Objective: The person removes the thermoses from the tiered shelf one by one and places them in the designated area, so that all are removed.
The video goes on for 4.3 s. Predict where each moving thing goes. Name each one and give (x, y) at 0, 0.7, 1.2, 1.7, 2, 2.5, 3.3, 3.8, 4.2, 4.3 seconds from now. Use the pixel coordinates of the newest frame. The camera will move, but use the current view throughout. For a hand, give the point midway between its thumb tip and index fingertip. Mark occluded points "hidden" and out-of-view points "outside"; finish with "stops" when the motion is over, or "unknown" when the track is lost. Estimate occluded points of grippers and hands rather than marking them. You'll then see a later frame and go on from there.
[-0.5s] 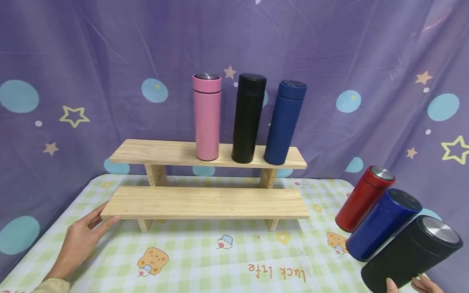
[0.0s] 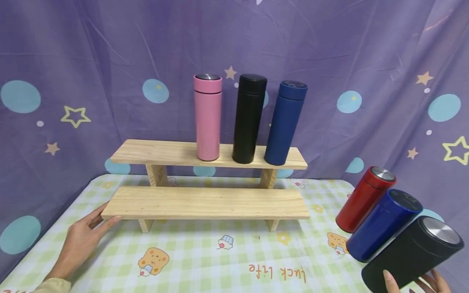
black thermos with silver top: (411, 256) (411, 254) (411, 254) (399, 250) (392, 248) (374, 239) (344, 218) (326, 210) (317, 203) (315, 202)

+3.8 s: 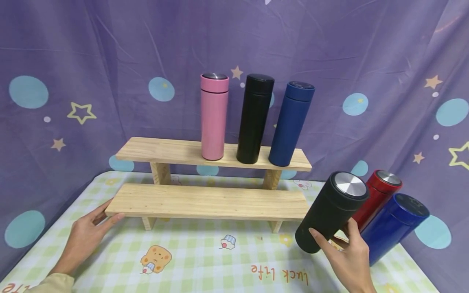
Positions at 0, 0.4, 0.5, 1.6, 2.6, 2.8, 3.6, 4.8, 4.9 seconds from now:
black thermos with silver top: (331, 212) (322, 205) (320, 204) (277, 186) (238, 177) (233, 176) (214, 173) (207, 172) (206, 172)
right hand: (317, 223) (308, 217) (307, 215) (265, 196) (228, 185) (224, 184) (207, 179) stops

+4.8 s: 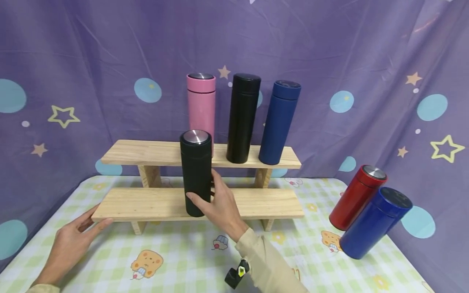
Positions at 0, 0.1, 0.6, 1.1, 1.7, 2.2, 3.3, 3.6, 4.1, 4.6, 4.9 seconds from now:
right hand: (193, 180) (194, 181) (201, 186) (225, 197) (259, 207) (274, 215) (329, 235) (343, 239) (366, 240) (368, 234) (368, 230)

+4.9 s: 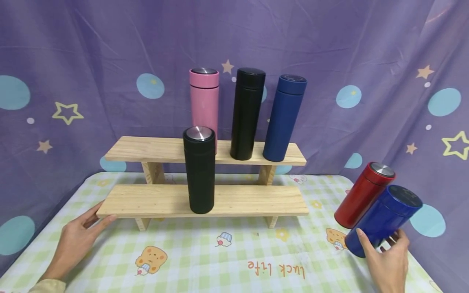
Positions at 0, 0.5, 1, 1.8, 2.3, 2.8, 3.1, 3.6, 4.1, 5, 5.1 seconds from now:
glossy royal blue thermos: (383, 221) (383, 221) (379, 219) (372, 211) (367, 203) (359, 199) (351, 194) (332, 188) (316, 184) (294, 182) (291, 182)
right hand: (374, 228) (373, 228) (369, 225) (360, 218) (353, 212) (346, 206) (338, 203) (319, 197) (304, 192) (283, 189) (281, 189)

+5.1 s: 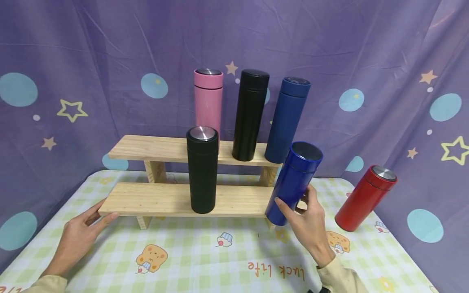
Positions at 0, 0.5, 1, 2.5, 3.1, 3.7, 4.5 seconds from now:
glossy royal blue thermos: (293, 183) (281, 181) (269, 177) (252, 172) stops
right hand: (282, 190) (270, 189) (259, 185) (244, 179) (247, 182) (262, 191) (300, 206)

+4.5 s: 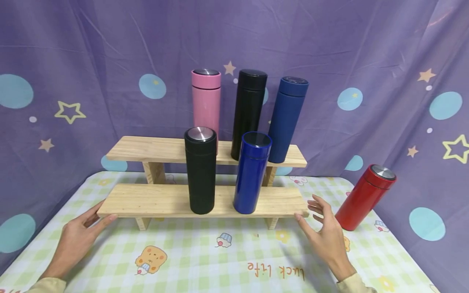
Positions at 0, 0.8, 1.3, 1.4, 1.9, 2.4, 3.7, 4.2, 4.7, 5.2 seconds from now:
right hand: (299, 206) (335, 213) (350, 214) (351, 214) (359, 212) (359, 203) (359, 200) (356, 201) (356, 200) (352, 196)

